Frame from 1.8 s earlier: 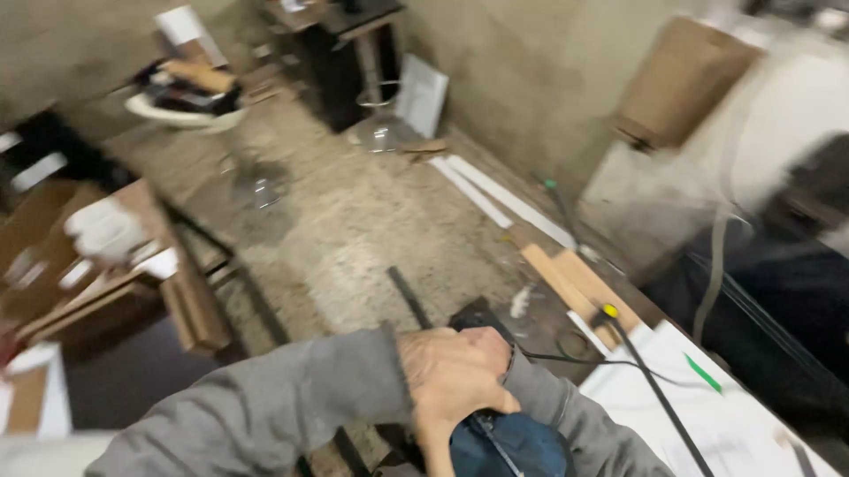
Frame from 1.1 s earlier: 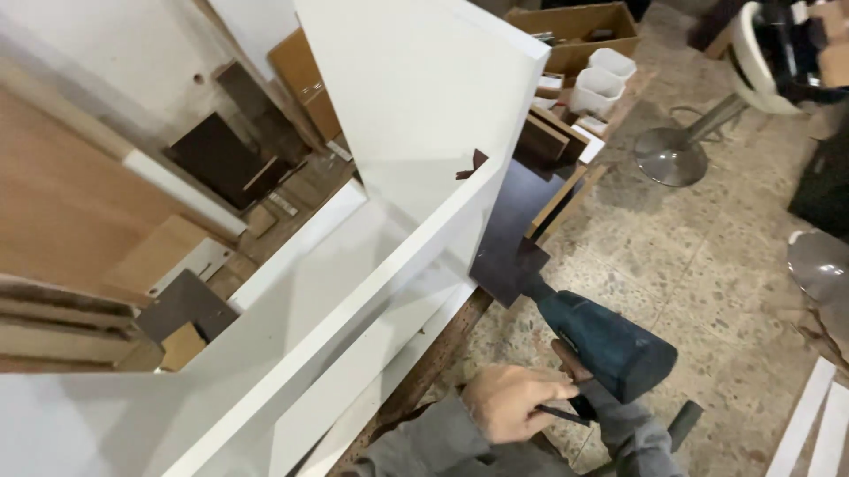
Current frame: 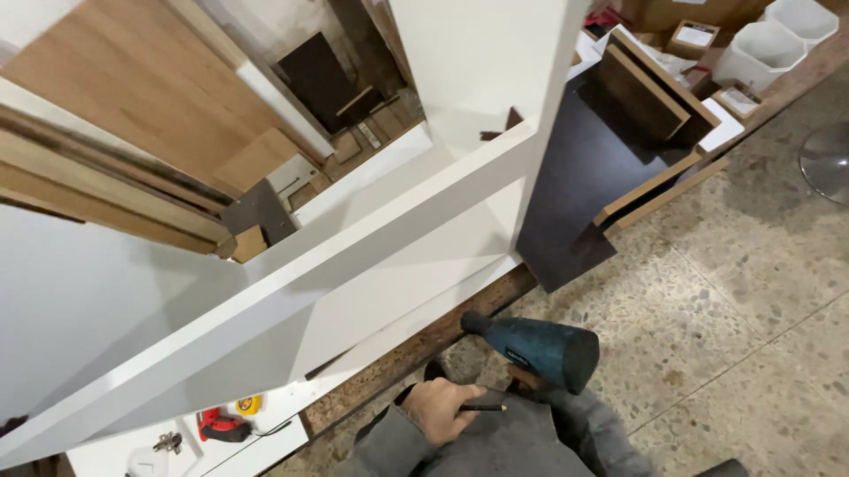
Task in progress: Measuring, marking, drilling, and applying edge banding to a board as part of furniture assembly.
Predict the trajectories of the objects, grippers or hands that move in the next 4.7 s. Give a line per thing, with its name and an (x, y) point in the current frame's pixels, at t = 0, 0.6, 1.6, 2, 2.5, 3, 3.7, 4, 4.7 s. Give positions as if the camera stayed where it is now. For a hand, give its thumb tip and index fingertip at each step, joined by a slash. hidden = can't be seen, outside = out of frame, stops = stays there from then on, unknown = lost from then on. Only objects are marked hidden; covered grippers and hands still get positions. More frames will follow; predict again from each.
blue cordless nail gun: (537, 348) (412, 411) (385, 390) (388, 451) (352, 475) outside outside hidden hidden
black pencil: (483, 408) outside outside outside outside outside outside outside (472, 315)
left hand: (477, 418)/(483, 397) outside outside outside outside outside outside outside (473, 325)/(480, 313)
right hand: (529, 369)/(539, 340) (390, 380)/(403, 360) (370, 401)/(387, 397) (386, 438)/(404, 426) (389, 458)/(403, 438) outside outside outside (599, 188)/(606, 138)

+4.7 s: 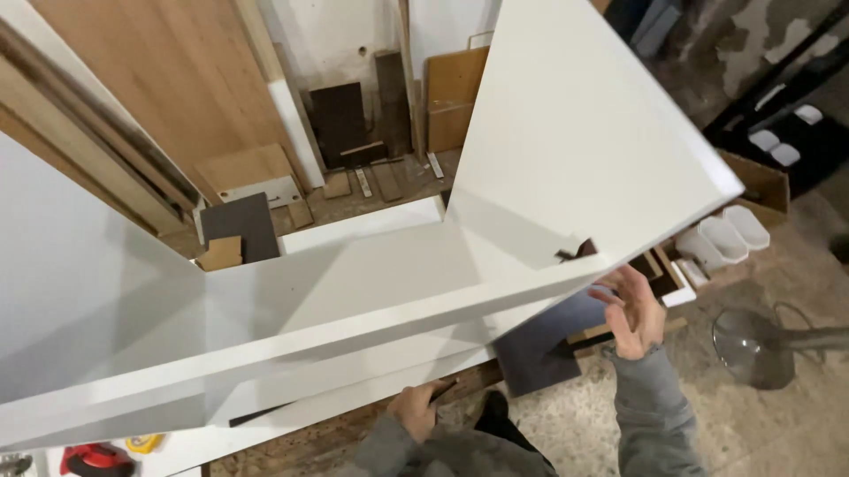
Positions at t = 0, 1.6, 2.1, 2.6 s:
black pencil: (442, 390) (460, 405) (441, 416) (326, 476)
dark brown board: (535, 355) (505, 368) (483, 384) (493, 372)
left hand: (442, 400)/(449, 390) (466, 396)/(462, 406) (447, 405)/(448, 407) (328, 466)/(330, 456)

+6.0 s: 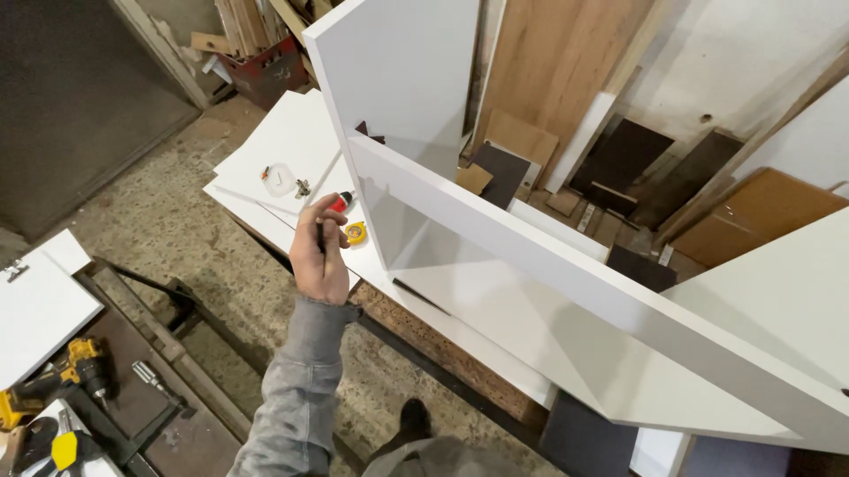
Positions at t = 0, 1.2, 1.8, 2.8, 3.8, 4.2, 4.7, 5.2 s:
black pencil: (320, 236) hidden hidden (547, 285) outside outside outside outside
left hand: (329, 219)/(333, 197) (335, 155)/(337, 95) (332, 151)/(333, 94) (523, 268)/(553, 260) outside outside outside (814, 373)/(811, 355)
right hand: (773, 475)/(769, 462) (384, 134)/(379, 124) (401, 149)/(373, 135) (520, 245)/(516, 234) outside outside outside outside

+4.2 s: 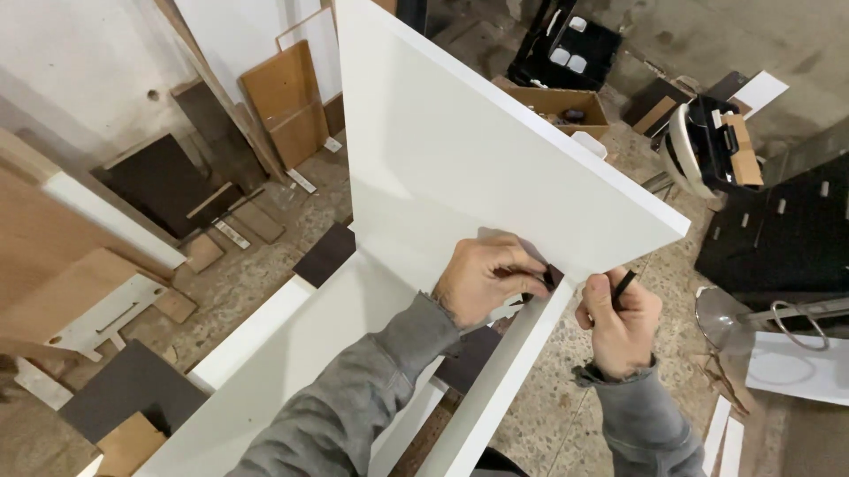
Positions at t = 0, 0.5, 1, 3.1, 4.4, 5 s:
black pencil: (620, 286) (621, 292) (624, 293) outside outside hidden
left hand: (542, 282)/(539, 269) (548, 276)/(528, 272) (519, 298)/(498, 281) outside outside outside
right hand: (597, 275)/(579, 263) (596, 278)/(579, 292) (597, 274)/(581, 290) outside outside outside

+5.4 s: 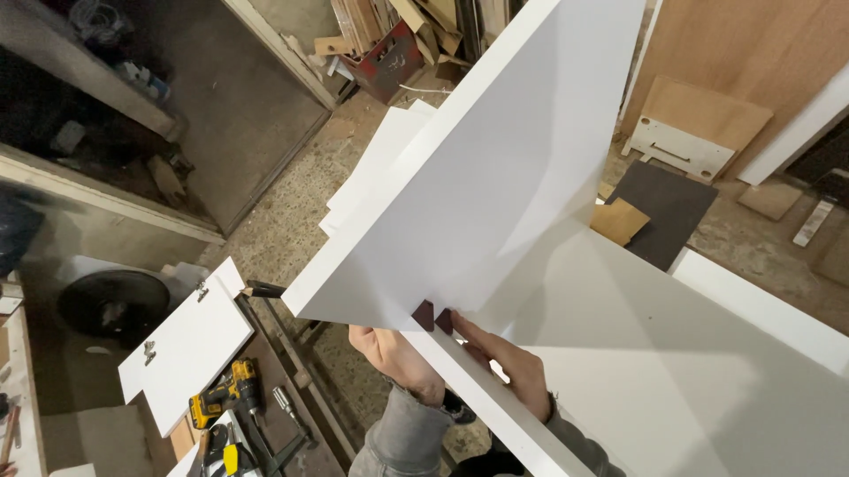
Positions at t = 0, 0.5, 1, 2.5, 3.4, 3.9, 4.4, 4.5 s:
black pencil: (263, 289) (283, 298) (312, 349) (397, 460) (378, 447) (314, 457) outside outside
left hand: (375, 300)/(401, 303) (361, 302)/(386, 298) (342, 347)/(370, 336) (395, 474)/(403, 471) (376, 462)/(384, 458) outside outside outside
right hand: (469, 363)/(467, 316) (467, 363)/(468, 327) (476, 375)/(472, 357) (246, 336)/(226, 327) (268, 453)/(286, 445) (374, 458)/(362, 441) (387, 423)/(382, 405) (397, 410)/(393, 391)

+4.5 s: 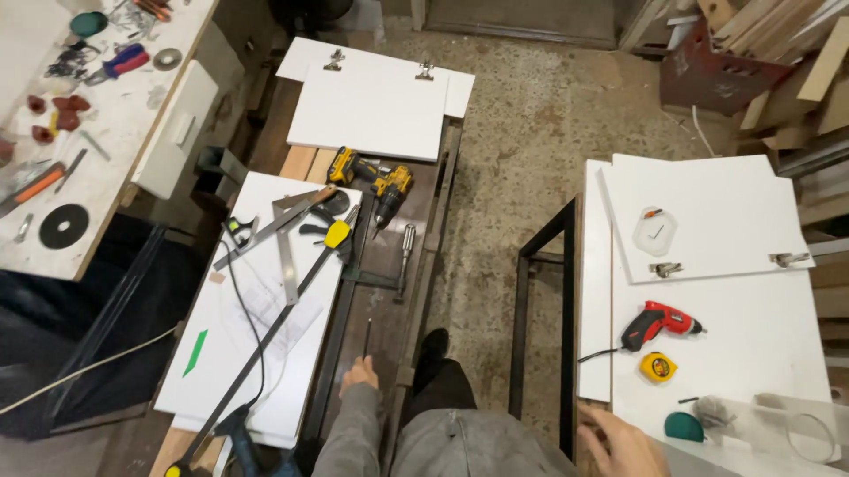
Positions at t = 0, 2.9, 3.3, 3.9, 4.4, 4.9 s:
right hand: (583, 428)/(586, 405) outside outside outside outside outside

